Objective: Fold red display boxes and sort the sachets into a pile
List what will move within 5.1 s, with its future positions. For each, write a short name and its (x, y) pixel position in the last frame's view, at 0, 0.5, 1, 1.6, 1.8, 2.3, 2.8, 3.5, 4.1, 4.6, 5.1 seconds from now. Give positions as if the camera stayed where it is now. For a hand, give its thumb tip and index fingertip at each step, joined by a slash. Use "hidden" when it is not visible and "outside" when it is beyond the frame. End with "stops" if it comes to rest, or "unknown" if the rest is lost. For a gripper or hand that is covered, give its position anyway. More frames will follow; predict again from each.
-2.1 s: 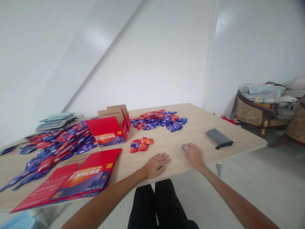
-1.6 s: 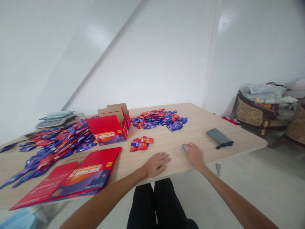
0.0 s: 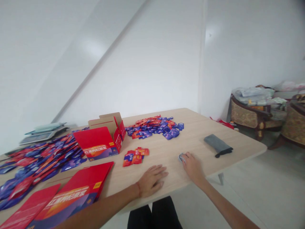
small grey-blue wiping cloth: (182, 158) (183, 158) (182, 158) (182, 158) (182, 158) (182, 158) (182, 159) (183, 158) (183, 159) (168, 158) (157, 175)
blue-purple sachet: (167, 135) (167, 135) (169, 136) (167, 130) (164, 128) (158, 154) (158, 161) (159, 174) stops
left hand: (163, 184)/(169, 175) (165, 138)/(169, 137) (167, 136)/(172, 136) (165, 131)/(169, 130) (163, 129)/(166, 128) (161, 148)/(159, 145) unknown
right hand: (184, 160)/(181, 157) (184, 158)/(181, 157) (184, 161)/(180, 158) (184, 160)/(180, 157) (184, 159)/(180, 157) (184, 159)/(181, 157) (184, 159)/(181, 157) (184, 160)/(182, 157) (184, 160)/(182, 157) (167, 158)/(165, 157) (158, 179)/(156, 180)

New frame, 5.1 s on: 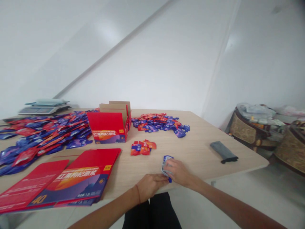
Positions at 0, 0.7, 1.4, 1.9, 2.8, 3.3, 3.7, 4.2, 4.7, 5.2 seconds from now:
small grey-blue wiping cloth: (166, 168) (166, 161) (167, 155) (167, 167) (167, 159) (167, 156) (183, 153) stops
blue-purple sachet: (168, 165) (168, 169) (168, 168) (168, 168) (168, 169) (168, 168) (168, 169) (168, 173) (165, 165) (165, 167)
left hand: (163, 187)/(172, 184) (163, 187)/(171, 184) (163, 186)/(170, 184) (164, 186)/(171, 184) (163, 187)/(170, 184) (163, 187)/(170, 184) (165, 187)/(170, 183) (166, 190)/(169, 188) (160, 173)/(155, 168) (159, 183)/(161, 183)
right hand: (167, 172)/(165, 173) (168, 164)/(165, 164) (168, 154)/(166, 154) (168, 170)/(166, 170) (169, 162)/(166, 161) (169, 156)/(166, 156) (184, 153)/(182, 152) (185, 155)/(182, 153) stops

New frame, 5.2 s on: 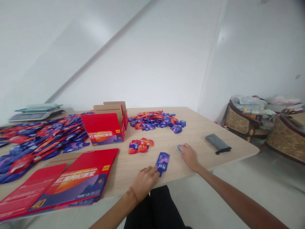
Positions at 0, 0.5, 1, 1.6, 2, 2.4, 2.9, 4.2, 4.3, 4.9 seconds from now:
small grey-blue wiping cloth: (180, 149) (166, 154) (158, 164) (163, 153) (160, 157) (158, 164) (159, 160) (181, 141) (189, 144) (194, 148)
blue-purple sachet: (163, 162) (160, 164) (160, 164) (160, 165) (159, 168) (159, 164) (159, 168) (161, 163) (162, 164) (166, 161)
left hand: (157, 178)/(159, 178) (156, 180)/(160, 179) (156, 180)/(160, 179) (157, 181)/(160, 178) (156, 180)/(160, 178) (156, 179)/(160, 179) (156, 180)/(160, 179) (156, 180)/(160, 178) (156, 180)/(160, 179) (169, 160)/(162, 149)
right hand: (182, 150)/(179, 148) (166, 154)/(163, 153) (160, 169)/(157, 168) (165, 156)/(162, 155) (162, 160)/(158, 158) (160, 169)/(157, 168) (160, 164)/(158, 163) (183, 141)/(181, 140) (191, 144)/(188, 143) (196, 150)/(193, 147)

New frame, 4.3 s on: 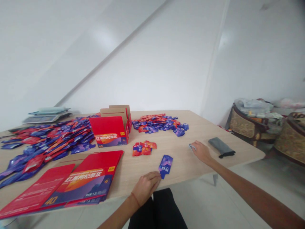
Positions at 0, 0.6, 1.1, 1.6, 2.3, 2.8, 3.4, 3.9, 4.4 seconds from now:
small grey-blue wiping cloth: (192, 147) (197, 151) stops
blue-purple sachet: (165, 165) (169, 163) (171, 158) (180, 157) (166, 147) (159, 134) (159, 136) (161, 142) (164, 145)
left hand: (159, 182)/(164, 180) (172, 162)/(165, 152) (167, 164)/(169, 153) (182, 157)/(183, 156) (165, 146)/(165, 147) (158, 137)/(156, 136) (158, 140)/(158, 139) (164, 149)/(161, 147) (178, 167)/(181, 163)
right hand: (194, 147)/(191, 146) (200, 153)/(196, 150) stops

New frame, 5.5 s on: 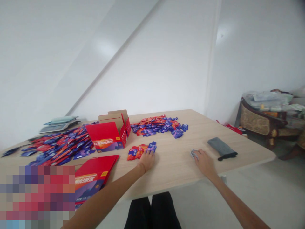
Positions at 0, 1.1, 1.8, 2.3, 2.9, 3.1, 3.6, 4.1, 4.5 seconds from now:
blue-purple sachet: (152, 148) (148, 155) stops
left hand: (153, 158)/(154, 156) (160, 182)/(166, 172) (162, 189)/(168, 176) (162, 189)/(168, 176) (162, 189)/(169, 176) (161, 188)/(168, 176) (171, 141)/(176, 139) (179, 132)/(181, 133) (177, 131)/(178, 132)

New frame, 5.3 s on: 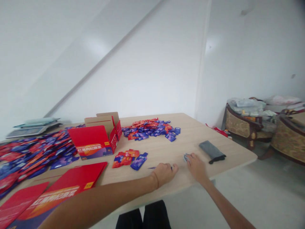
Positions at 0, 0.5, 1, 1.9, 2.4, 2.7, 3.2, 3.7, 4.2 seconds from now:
small grey-blue wiping cloth: (186, 158) (186, 158) (187, 158) (172, 155) (158, 174) (155, 177) (158, 174) (168, 165) (156, 172)
blue-purple sachet: (166, 153) (160, 172) (162, 177) (159, 176) (155, 180) (159, 174) (155, 181) (158, 177) (155, 181)
right hand: (189, 160)/(187, 157) (189, 161)/(187, 158) (189, 161)/(187, 157) (172, 156)/(170, 153) (159, 174)/(155, 174) (157, 180)/(156, 181) (160, 177)/(159, 177) (170, 167)/(167, 167) (158, 174)/(155, 174)

